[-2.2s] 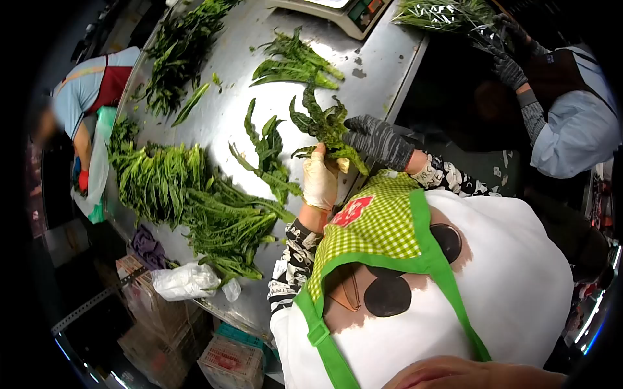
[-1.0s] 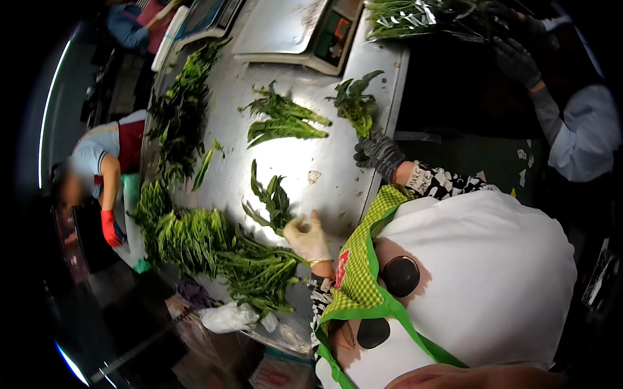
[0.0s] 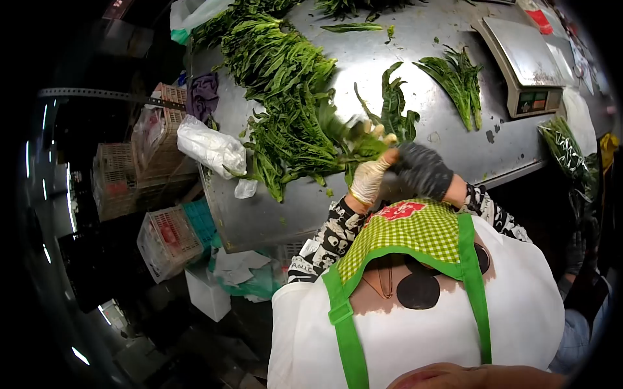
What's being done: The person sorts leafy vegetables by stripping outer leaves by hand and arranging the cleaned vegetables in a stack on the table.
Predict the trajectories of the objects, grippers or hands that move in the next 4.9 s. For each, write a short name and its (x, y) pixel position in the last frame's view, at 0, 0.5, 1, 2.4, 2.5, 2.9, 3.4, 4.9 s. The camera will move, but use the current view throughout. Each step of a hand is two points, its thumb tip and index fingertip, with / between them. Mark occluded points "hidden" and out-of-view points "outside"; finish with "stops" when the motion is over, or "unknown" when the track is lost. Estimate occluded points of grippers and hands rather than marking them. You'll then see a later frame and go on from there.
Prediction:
bunch of dark loose leaves: (393, 112) (348, 126) (161, 225) hidden hidden hidden hidden hidden
green lettuce bunch: hidden hidden hidden (332, 120) (337, 123) (314, 159) (275, 181) (394, 115)
left hand: (389, 150)/(383, 135) (369, 143)/(368, 138) (200, 219)/(200, 218) (348, 137)/(349, 130) (355, 139)/(352, 137) (361, 161)/(357, 156) (303, 171)/(306, 165) (421, 162)/(418, 141)
right hand: (397, 158)/(396, 151) (371, 150)/(365, 141) (364, 158)/(354, 141) (400, 166)/(405, 144) (394, 167)/(401, 139) (383, 158)/(381, 150) (340, 170)/(341, 154) (408, 136)/(419, 109)

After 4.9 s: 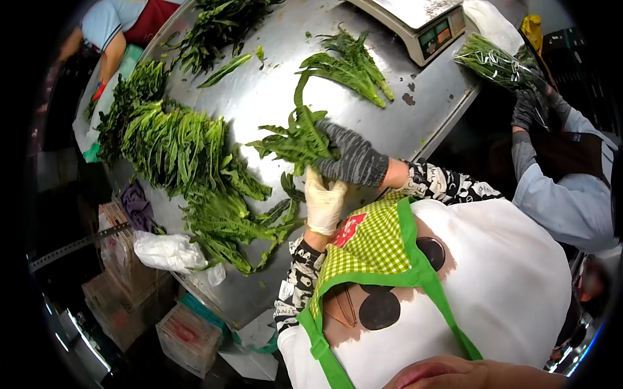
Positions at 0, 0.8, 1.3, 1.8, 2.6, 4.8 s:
green lettuce bunch: (297, 142) (367, 65) stops
green lettuce bunch: hidden (227, 220) (228, 217) (235, 218) (251, 200) (252, 183)
left hand: (343, 177)/(330, 158) (263, 228)/(250, 238) (247, 230)/(236, 217) (259, 205)/(246, 199) (281, 195)/(288, 209) (265, 195)/(272, 186)
right hand: (315, 164)/(314, 126) (263, 190)/(266, 163) (279, 173)/(270, 147) (290, 184)/(289, 184) (306, 197)/(307, 192) (297, 193)/(294, 188)

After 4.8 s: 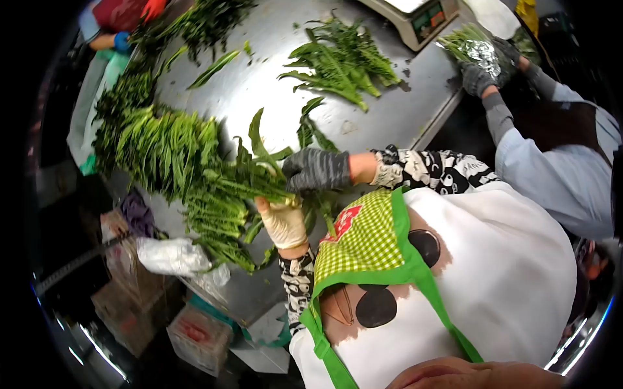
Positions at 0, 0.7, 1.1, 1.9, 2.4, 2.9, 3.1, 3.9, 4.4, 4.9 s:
green lettuce bunch: (248, 182) (283, 146) (327, 69) (325, 75) stops
bunch of loose outer leaves: (311, 131) (311, 131) (311, 131) (297, 192) (263, 268) (198, 339) (193, 313) (221, 259) stops
green lettuce bunch: hidden hidden hidden hidden hidden (220, 195) (233, 188) (231, 232) (241, 209) (240, 199)
left hand: (260, 194)/(268, 185) (322, 169)/(285, 159) (307, 213)/(272, 198) (278, 211)/(274, 201) (253, 266)/(245, 257) (183, 337)/(185, 337) (201, 312)/(195, 324) (278, 233)/(283, 231) (269, 212)/(271, 203) (263, 204)/(269, 196)
right hand: (294, 189)/(290, 184) (299, 177)/(290, 144) (340, 79)/(343, 44) (293, 213)/(281, 209) (262, 232)/(242, 223) (241, 217)/(241, 192) (258, 197)/(255, 180) (278, 229)/(275, 217) (300, 194)/(293, 191) (295, 201)/(294, 187)

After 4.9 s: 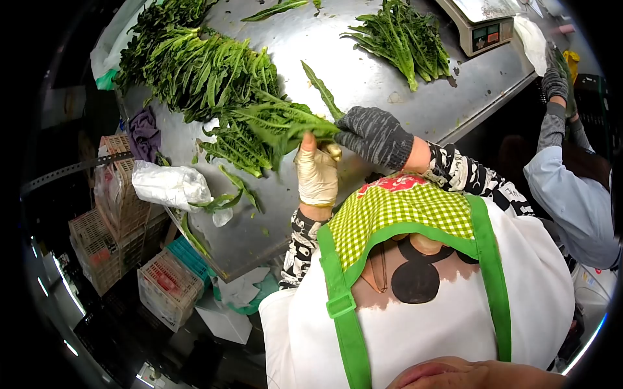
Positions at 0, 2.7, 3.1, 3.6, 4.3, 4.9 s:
green lettuce bunch: (284, 123) (256, 160) (272, 139) (282, 123) (298, 124) (370, 44)
left hand: (310, 134)/(315, 129) (276, 151)/(280, 149) (284, 140)/(292, 136) (313, 124)/(292, 123) (320, 124)/(325, 118) (334, 127)/(334, 124)
right hand: (341, 142)/(342, 129) (323, 147)/(322, 153) (330, 131)/(326, 144) (334, 150)/(339, 124) (355, 143)/(352, 139) (383, 72)/(392, 43)

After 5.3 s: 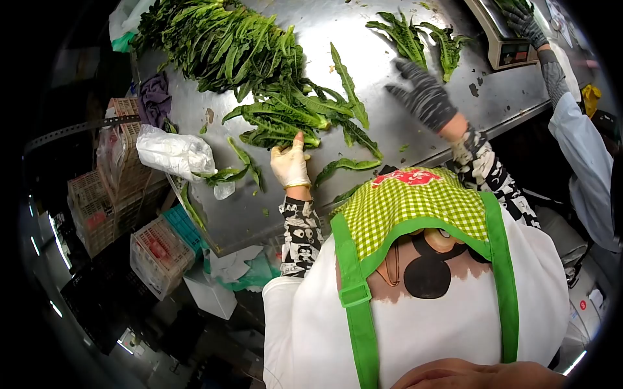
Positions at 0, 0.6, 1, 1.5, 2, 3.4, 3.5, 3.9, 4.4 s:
green lettuce bunch: (277, 128) (292, 130) (305, 115) (321, 118) (317, 111) (304, 88) (301, 100) (308, 92) (296, 100)
left hand: (296, 135)/(289, 144) (324, 139)/(300, 127) (328, 124)/(317, 131) (340, 125)/(342, 124) (350, 125)/(346, 128) (336, 103)/(333, 106) (327, 103)/(328, 102) (333, 107)/(332, 111) (329, 99)/(328, 106)
right hand: (387, 88)/(394, 65) (344, 142)/(337, 130) (354, 138)/(359, 120) (363, 126)/(359, 122) (354, 147)/(356, 134) (359, 109)/(362, 107) (364, 102)/(365, 101) (358, 114)/(355, 113) (359, 127)/(363, 109)

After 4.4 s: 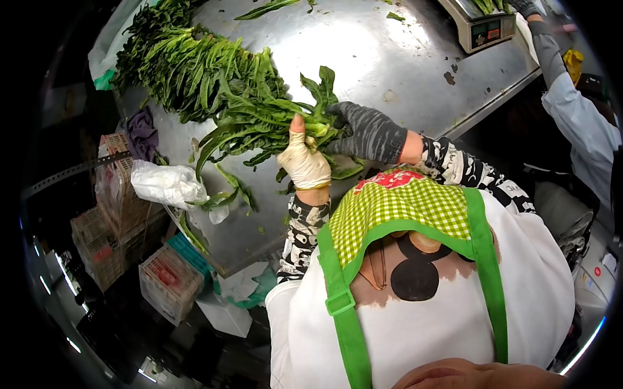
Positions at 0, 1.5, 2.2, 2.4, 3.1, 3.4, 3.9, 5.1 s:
green lettuce bunch: (265, 124) (277, 115) (238, 129) (262, 114) (400, 39) (400, 39) (400, 39) hidden
bunch of loose outer leaves: (321, 97) (321, 97) (321, 97) (321, 97) (321, 97) (295, 144) (259, 181) (259, 181)
slender lettuce stalk: hidden hidden hidden hidden hidden (270, 85) (266, 71) (302, 100)
left hand: (298, 117)/(299, 123) (309, 118)/(310, 121) (261, 132)/(268, 120) (309, 127)/(305, 115) (326, 188)/(295, 154) (274, 177)/(257, 154) (293, 85)/(254, 69) (311, 117)/(316, 121)
right hand: (331, 139)/(334, 120) (335, 124)/(336, 120) (352, 143)/(361, 136) (338, 136)/(339, 100) (395, 69)/(409, 36) (321, 137)/(312, 105) (312, 166)/(303, 153) (340, 98)/(334, 104)

